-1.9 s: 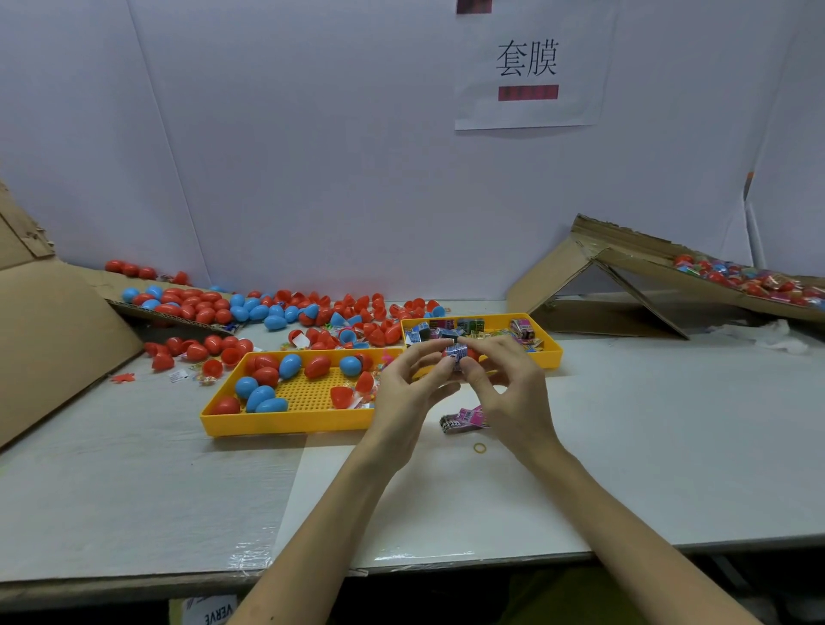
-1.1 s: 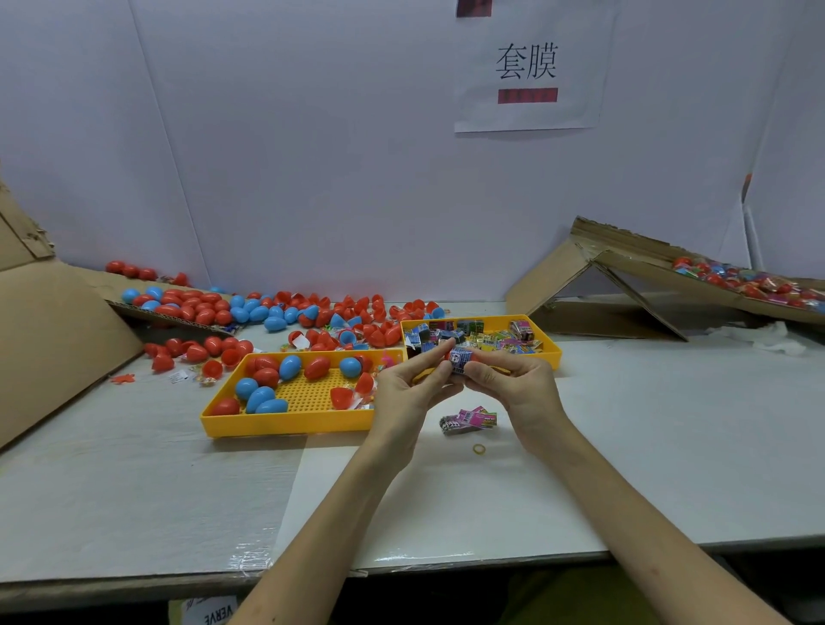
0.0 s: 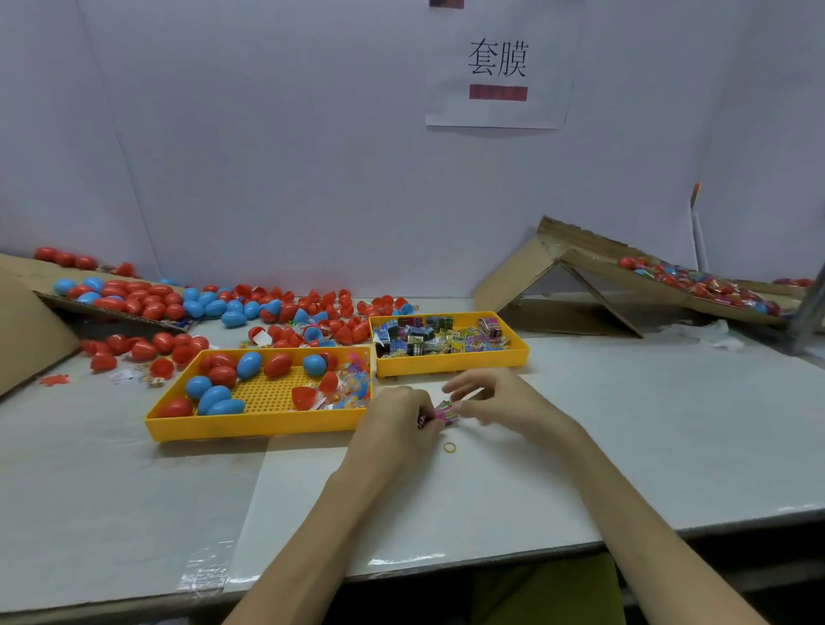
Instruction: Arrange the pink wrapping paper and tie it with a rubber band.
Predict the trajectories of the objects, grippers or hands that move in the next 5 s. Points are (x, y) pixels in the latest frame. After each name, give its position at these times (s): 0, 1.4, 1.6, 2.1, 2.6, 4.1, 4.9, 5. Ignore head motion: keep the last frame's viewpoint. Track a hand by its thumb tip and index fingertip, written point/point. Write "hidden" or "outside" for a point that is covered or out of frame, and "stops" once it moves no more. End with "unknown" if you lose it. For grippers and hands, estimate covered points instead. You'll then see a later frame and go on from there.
left hand: (440, 413)/(436, 412) (438, 425)/(431, 426) (438, 430)/(434, 430) (432, 419)/(434, 397) (425, 419)/(432, 416) (426, 408)/(429, 397) (427, 413)/(432, 408) (428, 414)/(432, 410)
right hand: (449, 405)/(441, 395) (437, 419)/(430, 409) (438, 423)/(434, 412) (442, 422)/(438, 415) (441, 407)/(445, 407) (442, 411)/(438, 403) (438, 415)/(436, 408) (438, 417)/(436, 409)

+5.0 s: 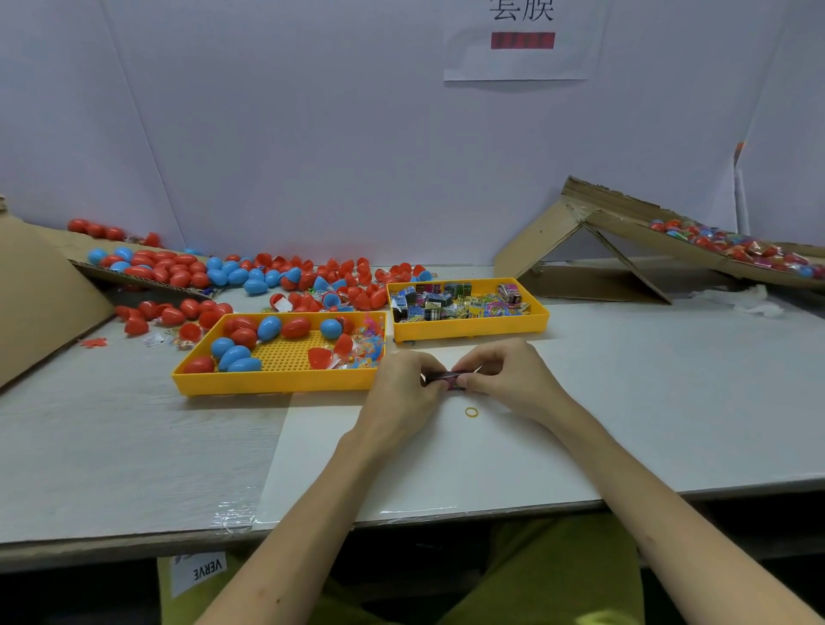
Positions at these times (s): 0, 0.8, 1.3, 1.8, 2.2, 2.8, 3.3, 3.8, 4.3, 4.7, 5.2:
stack of pink wrappers: (449, 380) (444, 379) (447, 368) (446, 368) (449, 361) (443, 355) (452, 363) (457, 366) (460, 358) (447, 345) (436, 334)
small yellow rubber band: (472, 412) (472, 411) (464, 368) (465, 361) (467, 355) (469, 347) hidden hidden hidden hidden hidden
left hand: (444, 376)/(448, 373) (440, 375)/(444, 372) (450, 364)/(452, 363) (453, 365)/(447, 369) (457, 359)/(451, 363) (440, 352)/(453, 357) (450, 362)/(454, 371) (455, 357)/(464, 375) (458, 355)/(457, 371) (436, 337)/(443, 362) (427, 329)/(435, 349)
right hand: (454, 379)/(452, 372) (463, 408)/(467, 407) (464, 358)/(466, 363) (459, 358)/(459, 361) (464, 355)/(460, 356) (476, 337)/(479, 341) (456, 351)/(461, 349) (456, 351)/(461, 348) (466, 354)/(479, 345) (457, 347)/(473, 342) (449, 346)/(475, 343)

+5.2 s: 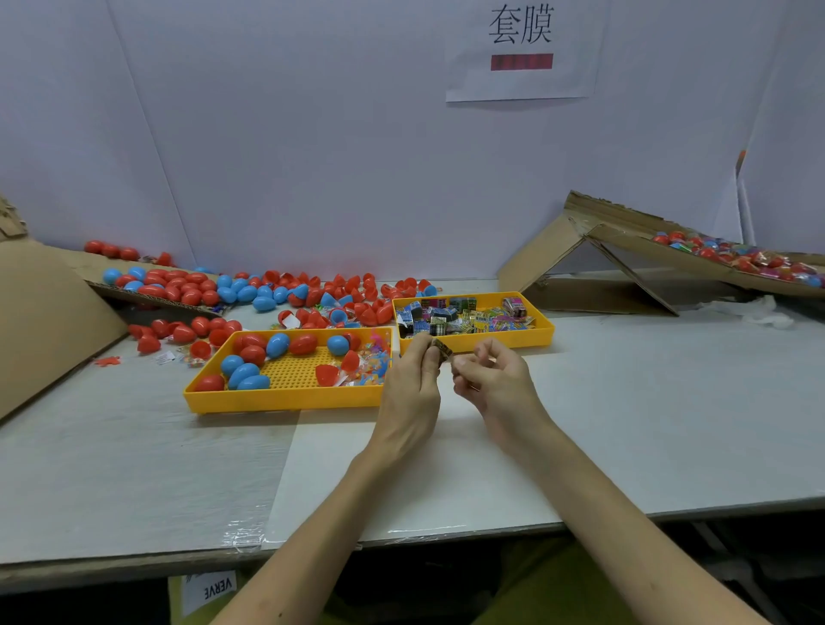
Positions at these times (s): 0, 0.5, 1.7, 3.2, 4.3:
stack of pink wrappers: (441, 350) (446, 353) (461, 357) (456, 356) (450, 358)
left hand: (433, 345)/(441, 366) (437, 345)/(451, 364) (458, 352)/(465, 372) (451, 350)/(463, 360) (457, 355)/(459, 356)
right hand: (454, 361)/(480, 359) (464, 354)/(482, 363) (483, 348)/(497, 365) (456, 375)/(487, 366) (458, 357)/(458, 352)

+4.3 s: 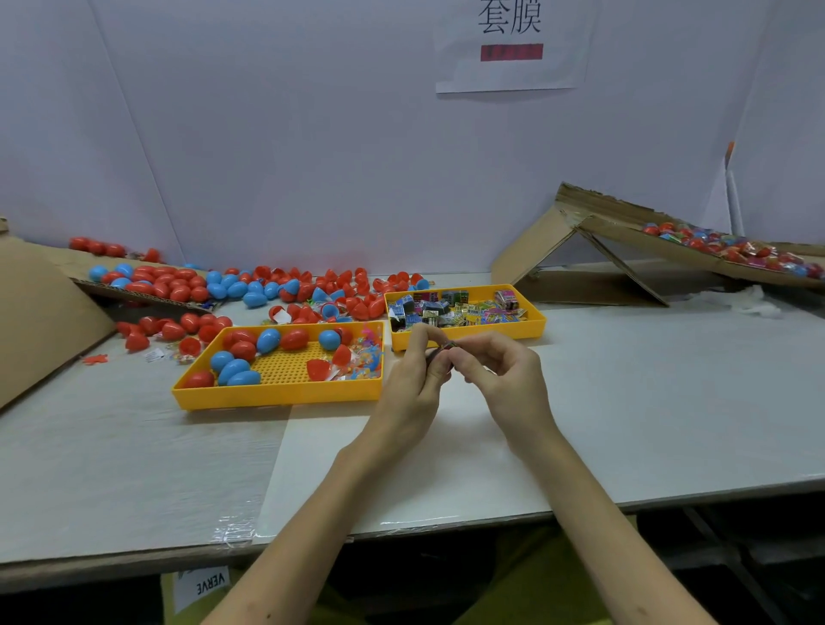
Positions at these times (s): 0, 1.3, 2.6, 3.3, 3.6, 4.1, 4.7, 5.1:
stack of pink wrappers: (441, 350) (451, 375) (459, 364) (461, 352) (475, 360) (465, 372) (467, 361) (469, 358)
left hand: (448, 348)/(450, 349) (457, 353)/(449, 368) (445, 361)/(452, 385) (442, 351)/(443, 353) (455, 356)/(457, 363) (446, 355)/(449, 360) stops
right hand: (449, 349)/(449, 345) (458, 350)/(454, 347) (469, 342)/(467, 340) (467, 345)/(466, 329) (450, 352)/(449, 349) (455, 355)/(455, 355) (447, 355)/(447, 352) (447, 356)/(450, 346)

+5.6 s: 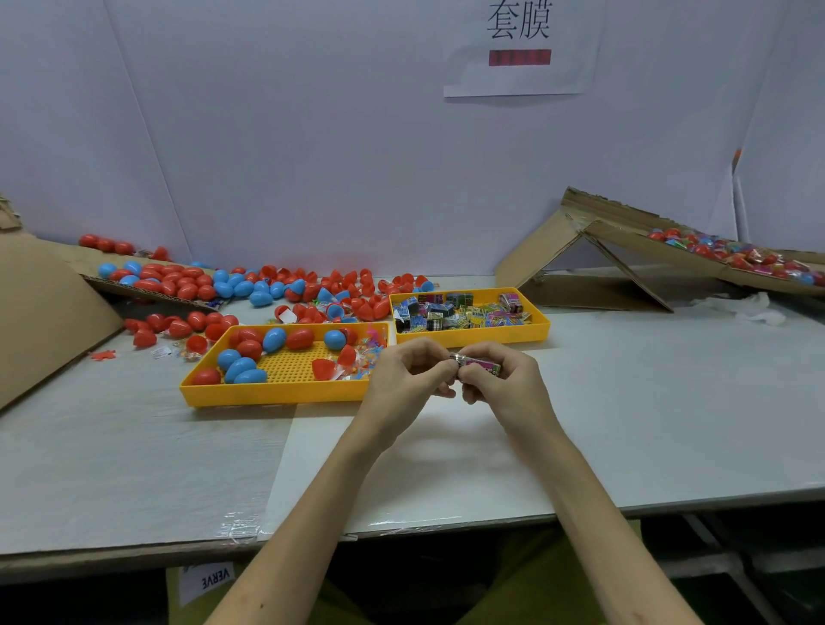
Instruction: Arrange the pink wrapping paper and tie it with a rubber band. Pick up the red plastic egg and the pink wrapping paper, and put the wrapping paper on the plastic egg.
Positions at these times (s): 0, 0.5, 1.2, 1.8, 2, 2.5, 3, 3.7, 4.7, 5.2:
stack of pink wrappers: (476, 367) (465, 361) (456, 360) (462, 358) (451, 379) (451, 379) (451, 379) (451, 379) (445, 384) (449, 389)
red plastic egg: (300, 339) (300, 339) (300, 339) (300, 339) (300, 339) (294, 333) (356, 293) (441, 345) (419, 371) (438, 385)
left hand: (453, 362)/(459, 369) (447, 352)/(450, 360) (458, 361)/(454, 344) (414, 333)/(419, 325) (393, 334)/(404, 328) (308, 339)/(300, 325) (370, 297)/(355, 280) (445, 346)/(445, 325) (431, 341)/(434, 371) (455, 397)/(440, 383)
right hand: (460, 369)/(454, 360) (468, 358)/(465, 349) (464, 358)/(464, 351) (475, 353)/(481, 339) (494, 356)/(506, 335) (472, 367)/(473, 355) (478, 364)/(475, 356) (449, 353)/(454, 326) (448, 386)/(444, 379) (455, 382)/(448, 385)

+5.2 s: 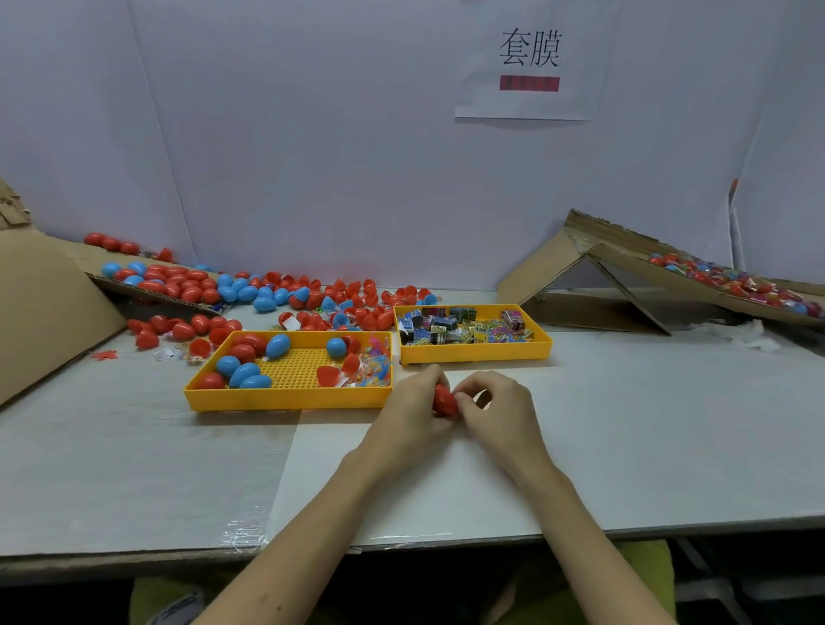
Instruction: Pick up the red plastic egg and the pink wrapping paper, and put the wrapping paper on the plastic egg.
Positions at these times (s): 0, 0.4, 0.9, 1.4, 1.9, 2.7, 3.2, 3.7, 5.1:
red plastic egg: (443, 399) (436, 400) (436, 401) (435, 403) (434, 403) (430, 401) (431, 400) (430, 401) (405, 371)
single pink wrapper: hidden hidden hidden hidden hidden (456, 412) (462, 411) (479, 387) (450, 384)
left hand: (460, 412)/(445, 398) (452, 416)/(443, 399) (450, 422)/(446, 403) (450, 417)/(445, 406) (447, 420)/(446, 405) (447, 416)/(443, 405) (447, 411)/(443, 402) (454, 411)/(444, 400) (446, 379)/(428, 369)
right hand: (459, 397)/(453, 399) (456, 397)/(469, 407) (467, 402)/(471, 398) (446, 402)/(468, 397) (472, 402)/(468, 399) (454, 416)/(455, 421) (473, 406)/(470, 409) (495, 373)/(488, 389) (457, 381)/(448, 397)

